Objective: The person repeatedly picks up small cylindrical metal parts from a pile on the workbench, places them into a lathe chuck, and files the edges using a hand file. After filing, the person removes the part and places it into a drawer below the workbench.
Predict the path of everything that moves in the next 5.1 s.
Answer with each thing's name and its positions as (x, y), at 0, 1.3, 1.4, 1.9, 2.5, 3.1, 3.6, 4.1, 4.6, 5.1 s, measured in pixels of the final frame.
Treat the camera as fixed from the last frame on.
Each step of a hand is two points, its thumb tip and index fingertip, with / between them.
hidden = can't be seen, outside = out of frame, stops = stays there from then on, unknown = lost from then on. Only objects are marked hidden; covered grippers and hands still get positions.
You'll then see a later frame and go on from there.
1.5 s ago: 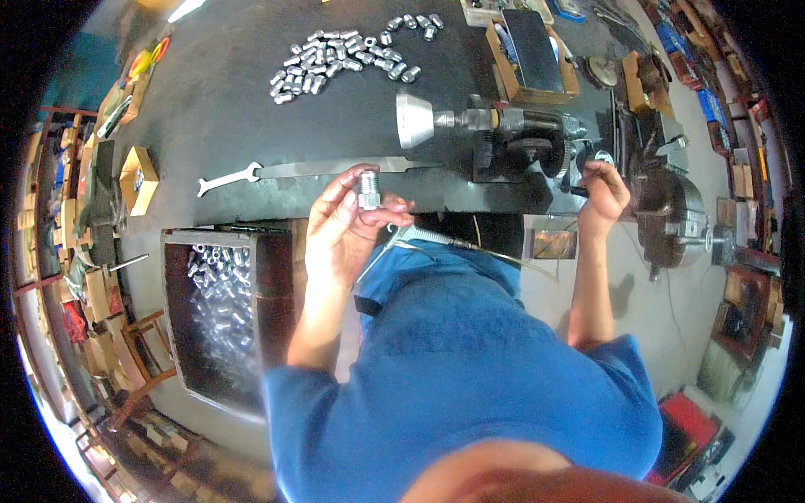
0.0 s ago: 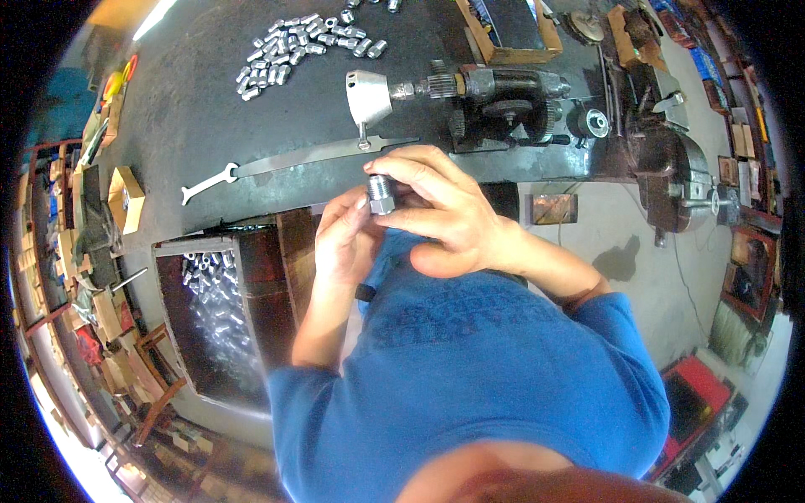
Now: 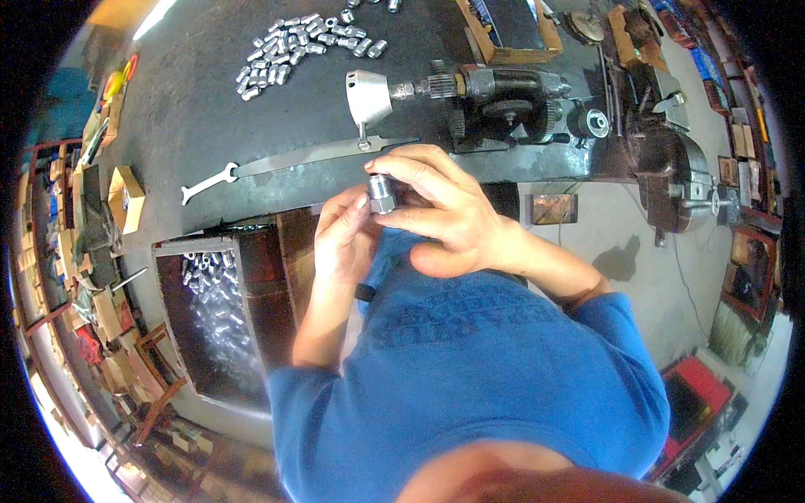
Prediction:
threaded steel hex fitting: (250, 93) (250, 93) (250, 93) (243, 90) (349, 99) stops
silver conical chuck head: (367, 97) (367, 97) (367, 97) (367, 97) (367, 97) (399, 86) (381, 95) (383, 94) (391, 92) (401, 89)
black crank handle: (557, 138) hidden hidden hidden hidden (564, 136) (587, 150) (588, 151) (581, 156) (582, 61)
left hand: (356, 202)/(385, 182) (222, 146)/(223, 135) (237, 113)/(235, 99) (252, 111)/(247, 103) (332, 99)/(341, 89) (348, 109)/(348, 89) (340, 97)/(352, 97) (341, 93)/(354, 98) (348, 103)/(352, 93) (352, 108)/(352, 92)
right hand: (416, 249)/(388, 213) (435, 247)/(417, 209) (442, 247)/(426, 208) (459, 229)/(450, 200) (537, 206)/(521, 184) (584, 122)/(575, 110) (614, 128)/(602, 122) (624, 129)/(602, 125) (609, 128)/(593, 129) (597, 37)/(585, 33)

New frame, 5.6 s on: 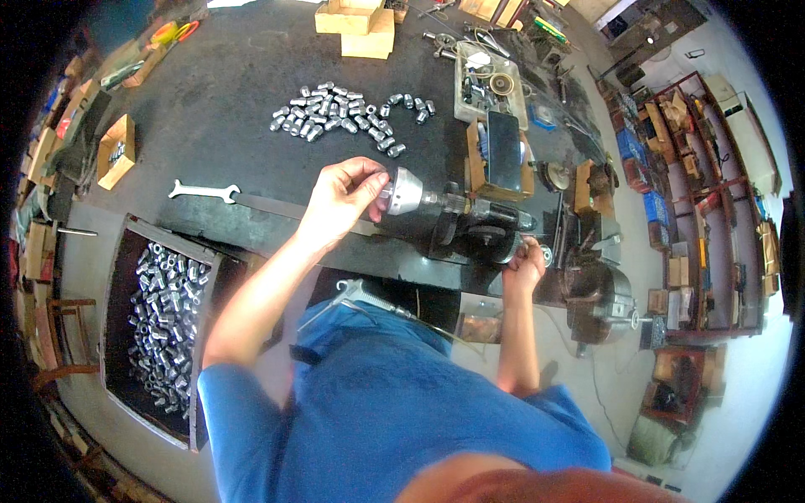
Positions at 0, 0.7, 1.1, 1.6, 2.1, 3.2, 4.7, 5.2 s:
threaded steel hex fitting: (386, 189) hidden hidden hidden (388, 189) (381, 270) (399, 274) hidden
black crank handle: (516, 259) (522, 253) (519, 272) (531, 280) (529, 231) (517, 269) stops
left hand: (386, 178)/(390, 180) (386, 172)/(387, 182) (389, 172)/(387, 178) (390, 176)/(385, 184) (389, 166)/(387, 177) (357, 258)/(382, 259) (393, 290)/(403, 262) (196, 275)/(185, 258)
right hand: (532, 242)/(526, 239) (532, 227)/(524, 221) (543, 254)/(536, 253) (562, 266)/(552, 264) (533, 210)/(526, 210) (405, 339)/(384, 296) (408, 322)/(402, 290) (396, 333)/(383, 301)

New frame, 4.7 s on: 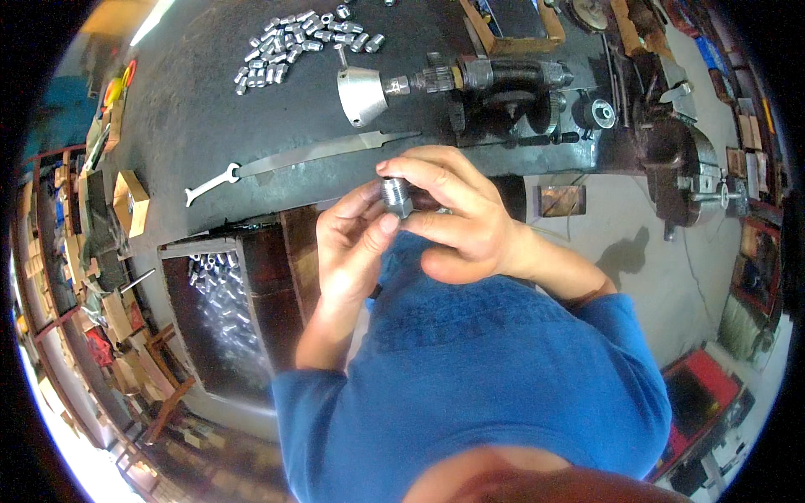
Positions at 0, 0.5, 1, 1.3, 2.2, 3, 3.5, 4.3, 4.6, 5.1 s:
threaded steel hex fitting: (241, 86) (241, 86) (241, 86) (241, 81) (337, 112) (342, 111) (344, 104) (351, 102) (355, 100) (357, 98)
silver conical chuck head: (361, 96) (361, 96) (361, 96) (361, 96) (361, 96) (361, 96) (361, 96) (387, 87) (404, 80) (408, 79)
black crank handle: (566, 137) (566, 137) (566, 137) (566, 137) (566, 137) (566, 137) (573, 140) (583, 50) (572, 87) (567, 134)
left hand: (391, 221)/(398, 179) (222, 274)/(209, 263) (195, 159)/(192, 149) (244, 95)/(238, 86) (322, 114)/(329, 103) (328, 114)/(332, 105) (337, 107)/(338, 93) (346, 101)/(346, 89) (347, 94)/(349, 93) (340, 85)/(352, 98)
right hand: (427, 251)/(408, 214) (431, 257)/(403, 226) (431, 257)/(404, 234) (457, 241)/(434, 221) (623, 81)/(618, 43) (535, 53)/(532, 8) (583, 119)/(570, 104) (604, 25)/(592, 20) (575, 58)/(561, 50) (590, 102)/(581, 98)

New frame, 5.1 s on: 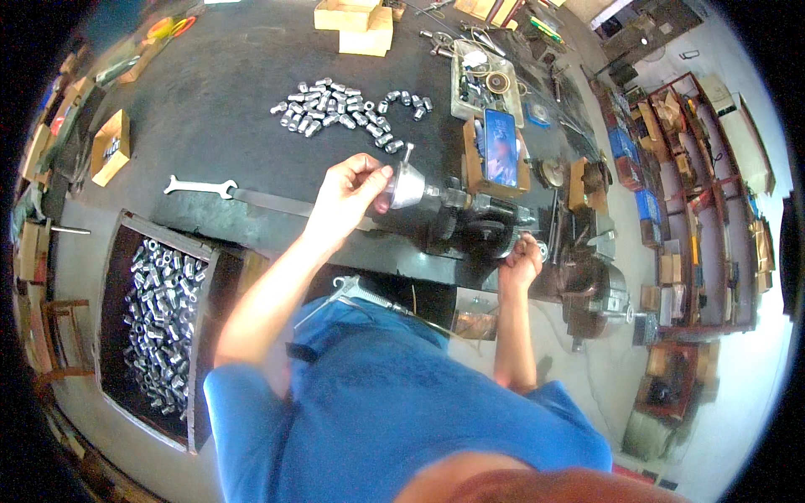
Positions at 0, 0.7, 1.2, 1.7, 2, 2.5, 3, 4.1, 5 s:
threaded steel hex fitting: (389, 184) (383, 183) (380, 182) (378, 272) (392, 267) (402, 267) (404, 270) hidden hidden
threaded steel hex fitting: (312, 128) (312, 128) (312, 128) (312, 128) (312, 128) (312, 128) (312, 128) (309, 127) (385, 263)
black crank handle: (511, 260) (532, 196) (519, 272) (529, 246) stops
left hand: (387, 169)/(386, 182) (385, 165)/(383, 194) (372, 165)/(371, 190) (363, 277)/(374, 262) (378, 271)/(397, 262) (391, 276)/(396, 256) (390, 274)/(412, 262) (315, 134)/(306, 124) (374, 246)/(385, 252)
right hand: (532, 240)/(526, 236) (539, 183)/(533, 176) (541, 260)/(534, 254) (445, 344)/(436, 308) (416, 334)/(395, 291) (415, 316)/(409, 284) (418, 320)/(409, 285) (410, 329)/(398, 302) (403, 311)/(393, 278)

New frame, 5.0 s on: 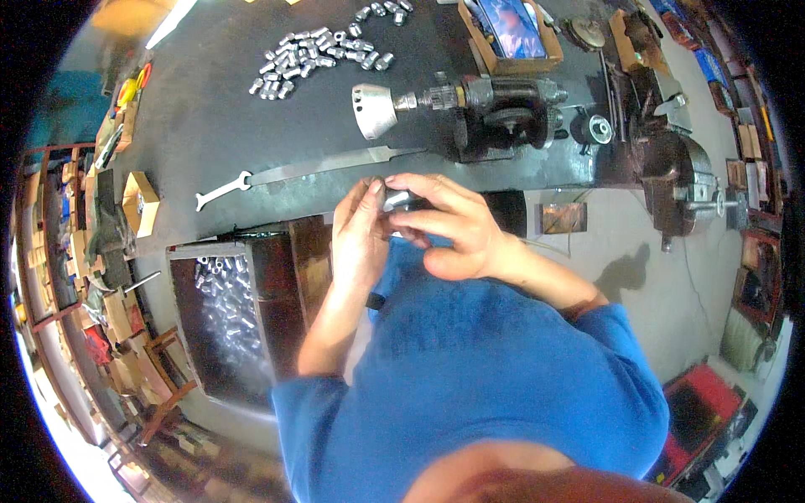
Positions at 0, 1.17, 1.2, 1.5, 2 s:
left hand: (375, 186)/(395, 186) (382, 204)/(394, 179) (386, 207)/(394, 179) (388, 209)/(409, 183) (411, 215)/(398, 190)
right hand: (432, 248)/(403, 218) (438, 245)/(413, 215) (437, 245)/(413, 216) (434, 249)/(417, 218) (437, 243)/(430, 216)

